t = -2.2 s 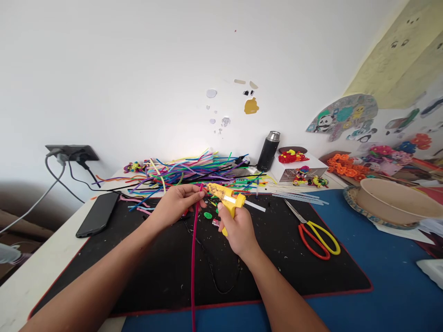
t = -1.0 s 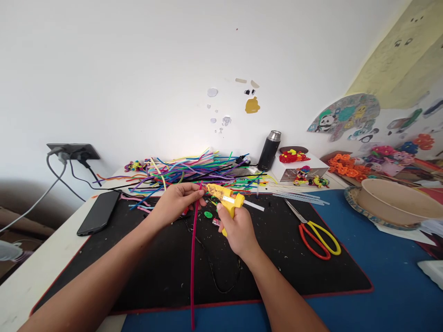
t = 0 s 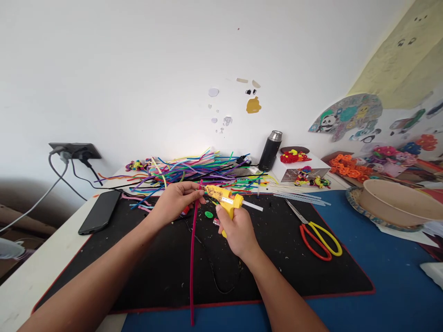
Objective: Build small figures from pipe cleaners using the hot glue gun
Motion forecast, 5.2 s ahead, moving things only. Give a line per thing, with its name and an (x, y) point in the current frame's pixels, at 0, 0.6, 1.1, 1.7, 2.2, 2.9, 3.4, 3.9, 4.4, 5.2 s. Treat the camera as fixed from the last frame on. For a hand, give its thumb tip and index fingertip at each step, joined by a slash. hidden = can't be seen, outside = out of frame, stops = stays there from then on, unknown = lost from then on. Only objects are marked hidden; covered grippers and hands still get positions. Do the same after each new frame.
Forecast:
yellow hot glue gun: (226, 198) (225, 199) (225, 200) (223, 200) (237, 197) (259, 207) (258, 211) stops
magenta pipe cleaner: (192, 252) (193, 251) (193, 250) (193, 247) (180, 222) (189, 263) (200, 268) (207, 264) (216, 255) (236, 257)
left hand: (209, 191)/(204, 195) (207, 190)/(204, 194) (207, 190)/(204, 188) (203, 189)/(201, 182) (182, 168)/(182, 170) (196, 193)/(192, 195) (204, 199)/(195, 200) (207, 202)/(200, 204) (203, 190)/(202, 201) (218, 204)/(220, 205)
right hand: (216, 206)/(221, 231) (215, 206)/(220, 230) (215, 206)/(221, 230) (216, 207)/(221, 227) (226, 198)/(223, 206) (250, 203)/(249, 217) (251, 216)/(254, 228) (203, 208)/(207, 212) (217, 203)/(220, 212) (235, 199)/(230, 213)

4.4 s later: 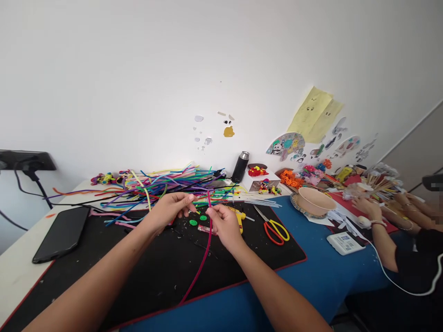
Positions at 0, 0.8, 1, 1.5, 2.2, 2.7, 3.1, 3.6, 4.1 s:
magenta pipe cleaner: (208, 250) (224, 248) (220, 249) (223, 250) stops
small green pipe cleaner coil: (204, 218) (204, 218) (205, 217) (205, 210) (208, 198) (211, 199) stops
left hand: (200, 197)/(195, 208) (202, 212)/(203, 213) (202, 213)/(204, 216) (205, 212)/(202, 213) (212, 200)/(207, 202) (214, 200)/(210, 202) (214, 199)/(211, 204) stops
right hand: (207, 208)/(208, 216) (220, 204)/(215, 216) (218, 207)/(213, 220) (218, 207)/(214, 221) (217, 209)/(214, 225) (216, 209)/(214, 225) (215, 210)/(212, 226) stops

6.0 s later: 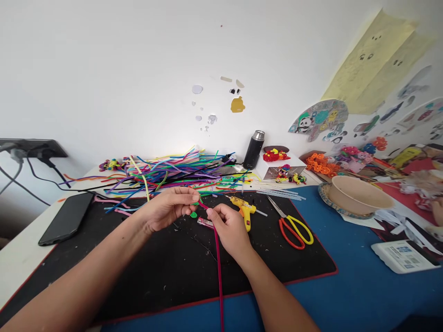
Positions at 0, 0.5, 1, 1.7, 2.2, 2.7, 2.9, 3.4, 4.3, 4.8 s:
magenta pipe cleaner: (219, 262) (221, 268) (225, 267) (227, 266) (227, 267) (232, 264) (232, 262) (229, 259) (221, 259) (218, 259)
small green pipe cleaner coil: (200, 198) (206, 212) hidden hidden hidden hidden hidden hidden hidden hidden
left hand: (202, 200)/(198, 199) (209, 211)/(205, 211) (211, 220)/(207, 220) (214, 218)/(206, 218) (215, 220)/(204, 217) (212, 216)/(203, 207) (211, 214)/(201, 206) (208, 209)/(205, 203) (207, 202)/(201, 198) (206, 201)/(200, 196)

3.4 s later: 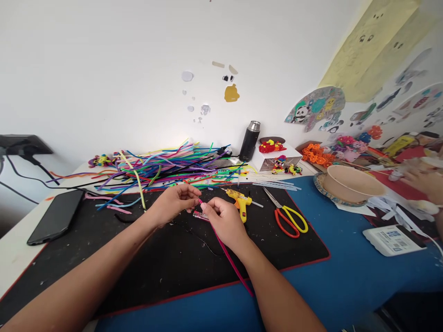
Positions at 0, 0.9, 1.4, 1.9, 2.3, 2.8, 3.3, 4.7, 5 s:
magenta pipe cleaner: (224, 250) (216, 251) (213, 251) (215, 249) (215, 247) (217, 251) (222, 252) stops
small green pipe cleaner coil: (188, 209) (188, 209) (188, 209) (188, 209) (188, 209) (188, 209) hidden (200, 201) (201, 202)
left hand: (202, 202)/(200, 196) (201, 195)/(195, 192) (200, 194)/(194, 189) (201, 197)/(191, 191) (203, 198)/(193, 192) (204, 197)/(192, 193) (207, 200)/(196, 196) (200, 203)/(207, 202) (200, 204)/(208, 203)

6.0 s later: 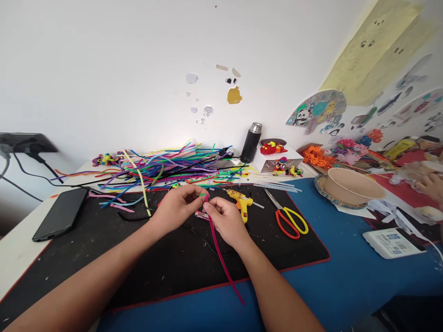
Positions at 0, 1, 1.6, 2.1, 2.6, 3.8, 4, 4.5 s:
magenta pipe cleaner: (218, 251) (216, 247) (221, 253) (197, 213) (195, 214) (201, 206) (201, 203) (202, 203)
small green pipe cleaner coil: hidden (199, 206) (196, 215) (192, 224) (190, 220) hidden hidden hidden
small green pipe cleaner coil: (203, 196) (199, 204) (196, 214) (192, 224) (190, 220) hidden hidden hidden
left hand: (207, 198)/(207, 198) (201, 205)/(203, 203) (199, 216)/(192, 215) (187, 225)/(190, 223) (185, 222)/(188, 221) (201, 205)/(198, 202) (203, 202)/(200, 198) (206, 201)/(200, 202)
right hand: (203, 203)/(205, 212) (199, 211)/(201, 215) stops

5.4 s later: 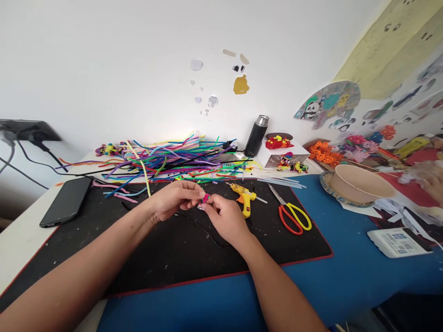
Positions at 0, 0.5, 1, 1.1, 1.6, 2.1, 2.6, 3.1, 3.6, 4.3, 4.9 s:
magenta pipe cleaner: (206, 197) (205, 197) (215, 236) (217, 234) (208, 236) (205, 192) (160, 193) (181, 166) (171, 147) (203, 155) (210, 165)
left hand: (207, 195)/(200, 199) (206, 195)/(203, 197) (209, 199)/(205, 202) (211, 196)/(206, 200) (210, 209)/(208, 208) (207, 196)/(202, 199) (203, 193)/(212, 194) (214, 195)/(212, 192) (209, 190)/(206, 195) (214, 197)/(210, 199) (214, 195)/(209, 197)
right hand: (203, 205)/(204, 209) (202, 206)/(203, 209) (206, 198)/(206, 205) (208, 196)/(208, 204) (216, 188)/(217, 195) (219, 186)/(220, 195) (222, 184)/(224, 196) (219, 187)/(220, 198) (214, 190)/(209, 198) (215, 189)/(216, 196) (215, 190)/(216, 196)

